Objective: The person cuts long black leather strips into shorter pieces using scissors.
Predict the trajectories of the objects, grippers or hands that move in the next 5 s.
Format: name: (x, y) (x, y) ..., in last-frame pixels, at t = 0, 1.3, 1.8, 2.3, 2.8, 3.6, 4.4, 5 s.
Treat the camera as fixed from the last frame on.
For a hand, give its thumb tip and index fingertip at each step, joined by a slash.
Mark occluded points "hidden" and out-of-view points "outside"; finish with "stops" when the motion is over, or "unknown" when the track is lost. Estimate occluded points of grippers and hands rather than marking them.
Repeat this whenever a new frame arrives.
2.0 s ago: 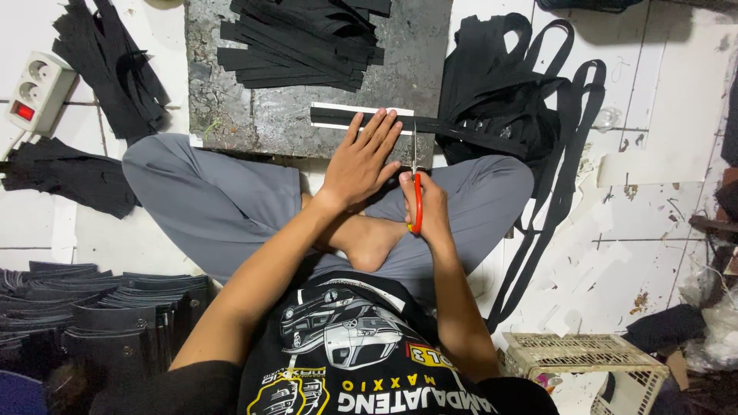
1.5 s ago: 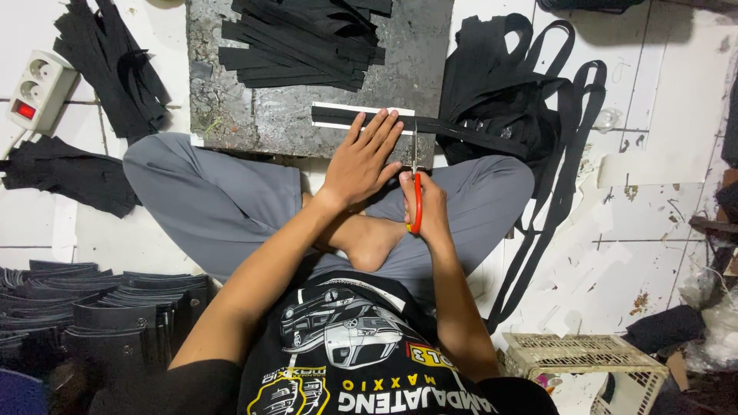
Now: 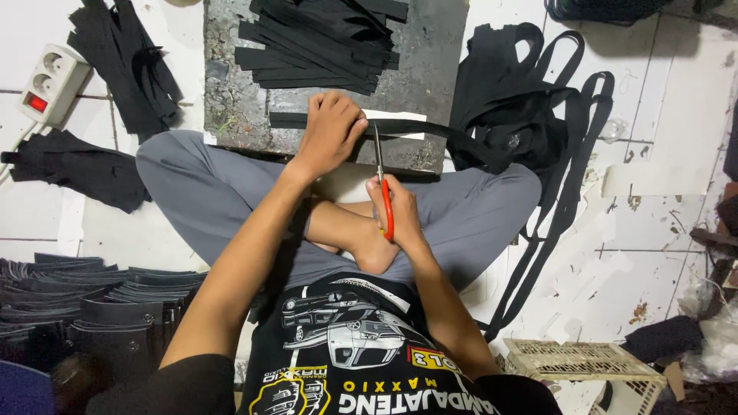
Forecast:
red and yellow handled scissors: (383, 188) (395, 193) (420, 192) (420, 190) (406, 192) (429, 194) (421, 187) (421, 185)
short black leather piece: hidden (276, 78) (293, 75) (293, 75) hidden hidden hidden hidden
left hand: (366, 122)/(360, 119) (357, 89)/(356, 70) (395, 111)/(387, 105) (366, 119)/(364, 127) (352, 112)/(350, 120) (390, 167)/(389, 126) (400, 171)/(402, 129) (399, 170)/(399, 128)
right hand: (370, 183)/(371, 186) (382, 187)/(381, 196) (412, 184)/(402, 191) (414, 184)/(403, 187) (402, 185)/(388, 187) (421, 182)/(413, 193) (408, 177)/(405, 185) (407, 177)/(403, 184)

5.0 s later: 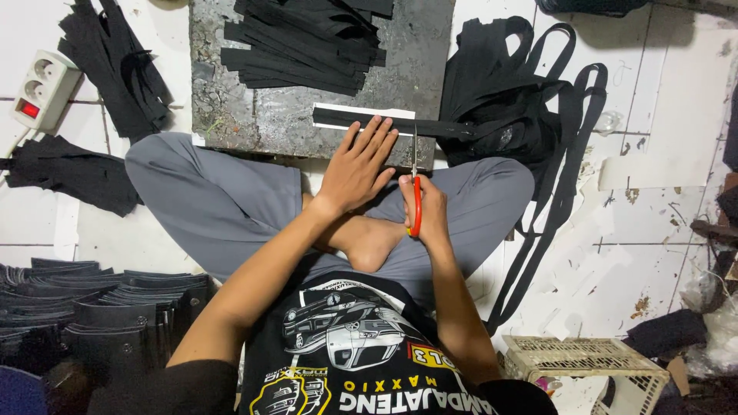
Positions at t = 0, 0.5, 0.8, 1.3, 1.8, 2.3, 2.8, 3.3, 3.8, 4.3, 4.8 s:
red and yellow handled scissors: (416, 186) (415, 185) (415, 184) (415, 184) (415, 184) (416, 184) (380, 188) (371, 181) stops
long black leather strip: (429, 128) (429, 128) (429, 126) (429, 127) (428, 126) (429, 124) (413, 127) (407, 123) stops
left hand: (394, 171)/(393, 129) (393, 170)/(393, 129) (393, 171)/(394, 129) (394, 172)/(393, 128) (394, 171)/(393, 128) (395, 171)/(394, 128) (360, 122)/(355, 113) (352, 129)/(346, 128) stops
right hand: (402, 178)/(399, 185) (402, 176)/(399, 185) (401, 176)/(398, 185) (402, 175)/(400, 190) (402, 176)/(398, 185) (402, 174)/(403, 192) (368, 183)/(367, 190) (356, 176)/(358, 188) (358, 176)/(363, 192) (358, 173)/(362, 189) (359, 171)/(357, 186)

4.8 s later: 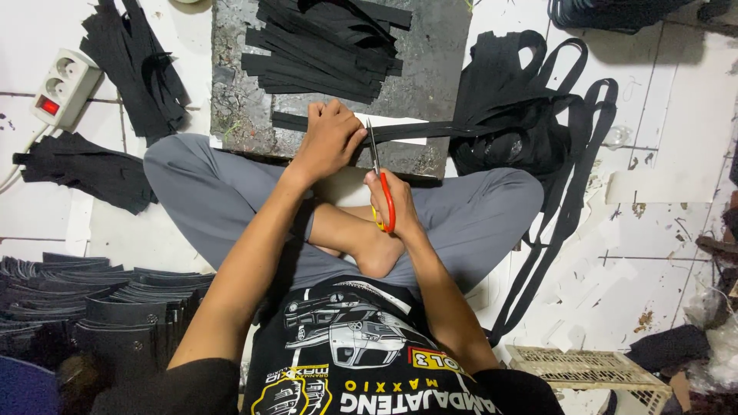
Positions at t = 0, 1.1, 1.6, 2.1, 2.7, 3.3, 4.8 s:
red and yellow handled scissors: (382, 182) (404, 194) (429, 197) (438, 191) (433, 191) (431, 188) (427, 186)
long black leather strip: (420, 130) (431, 126) (437, 127) (429, 135) (432, 134) (438, 132) (439, 133)
short black leather piece: (293, 122) (310, 35) (330, 35) stops
left hand: (365, 133)/(359, 131) (355, 80)/(342, 78) (397, 137)/(401, 101) (380, 171)/(383, 134) (408, 173)/(410, 131) stops
right hand: (371, 173)/(368, 188) (394, 188)/(392, 202) (420, 189)/(413, 199) (428, 179)/(420, 191) (422, 180)/(420, 200) (420, 179)/(416, 192) (414, 179)/(411, 189)

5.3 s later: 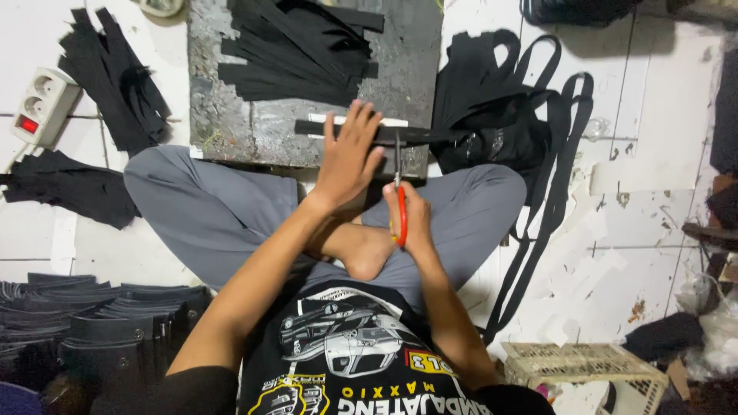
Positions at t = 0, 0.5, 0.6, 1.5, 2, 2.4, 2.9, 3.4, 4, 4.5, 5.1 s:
red and yellow handled scissors: (399, 193) (361, 185) (361, 184) (392, 200) (414, 197) (412, 191) (413, 192) (412, 192) (416, 193) (421, 196) (416, 199)
long black leather strip: (415, 135) (400, 138) (399, 138) (417, 138) (420, 140) (409, 134) (410, 135) (417, 137) stops
left hand: (383, 151)/(379, 115) (341, 135)/(336, 132) (342, 134)/(336, 131) (343, 101)/(340, 86) (385, 174)/(384, 134) (364, 170)/(362, 131) (349, 169)/(349, 134) (393, 173)/(392, 133) (388, 173)/(389, 131) stops
right hand: (388, 185)/(388, 192) (347, 179)/(348, 192) (348, 177)/(351, 194) (379, 195)/(379, 203) (404, 187)/(404, 206) (400, 184)/(399, 197) (400, 184)/(398, 193) (398, 186)/(398, 193) (402, 186)/(401, 192) (411, 185)/(407, 200) (408, 191)/(404, 205)

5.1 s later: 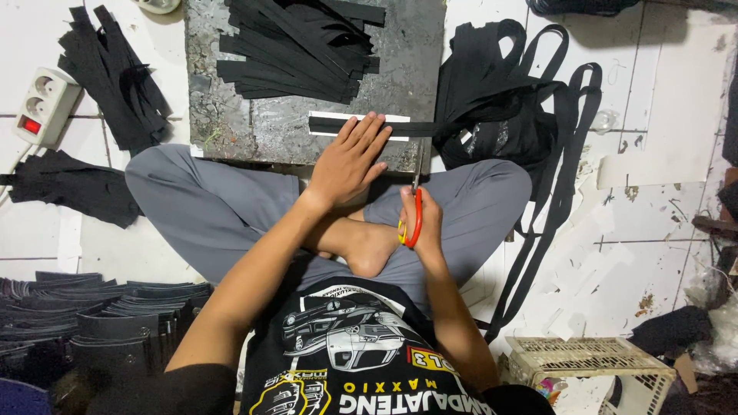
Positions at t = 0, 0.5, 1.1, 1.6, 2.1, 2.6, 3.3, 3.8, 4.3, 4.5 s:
red and yellow handled scissors: (415, 196) (422, 198) (416, 187) (410, 187) (375, 194) (358, 188) (356, 182) (354, 184) (393, 199) (420, 198)
long black leather strip: (415, 129) (413, 129) (417, 129) (419, 128) (407, 129) (394, 133) (394, 131) (414, 124) stops
short black leather piece: hidden hidden hidden hidden hidden hidden hidden (277, 127) (284, 51) (294, 40)
left hand: (386, 165)/(387, 126) (386, 164)/(388, 126) (385, 165)/(387, 125) (384, 161)/(384, 122) (359, 128)/(351, 127) (336, 132)/(327, 133) (337, 131)/(329, 131) (338, 132)/(330, 131) (336, 93)/(330, 75) (363, 108)/(366, 76)
right hand: (406, 188)/(403, 201) (409, 190)/(409, 208) (402, 181)/(401, 195) (397, 181)/(400, 191) (361, 190)/(364, 193) (342, 186)/(345, 190) (342, 175)/(344, 186) (345, 174)/(346, 189) (385, 193)/(379, 199) (414, 189)/(402, 195)

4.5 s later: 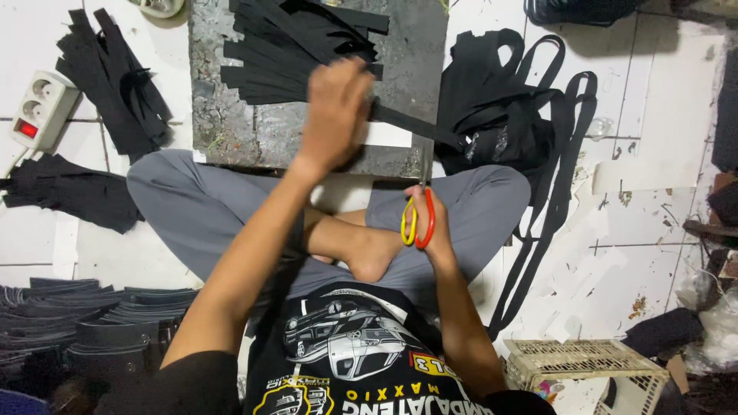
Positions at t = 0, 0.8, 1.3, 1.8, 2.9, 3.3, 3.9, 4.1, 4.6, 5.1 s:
red and yellow handled scissors: (422, 198) (422, 190) (404, 194) (383, 196) (417, 191) (417, 191) (420, 191) (424, 190) (422, 196) (408, 196)
long black leather strip: (420, 128) (428, 125) (423, 134) (407, 144) (403, 136) stops
left hand: (367, 109)/(370, 77) (401, 160)/(400, 118) (389, 160)/(395, 121) (371, 171)/(364, 132) (372, 168)/(361, 126) (373, 169)/(361, 127) (373, 167)/(360, 126) (373, 168)/(361, 126) (372, 168)/(367, 129) (373, 168)/(368, 129)
right hand: (416, 190)/(404, 195) (417, 175)/(404, 185) (394, 185)/(391, 198) (371, 191)/(371, 205) (405, 183)/(404, 200) (405, 182)/(402, 195) (407, 182)/(404, 199) (412, 181)/(404, 192) (418, 183)/(404, 192) (395, 188)/(394, 205)

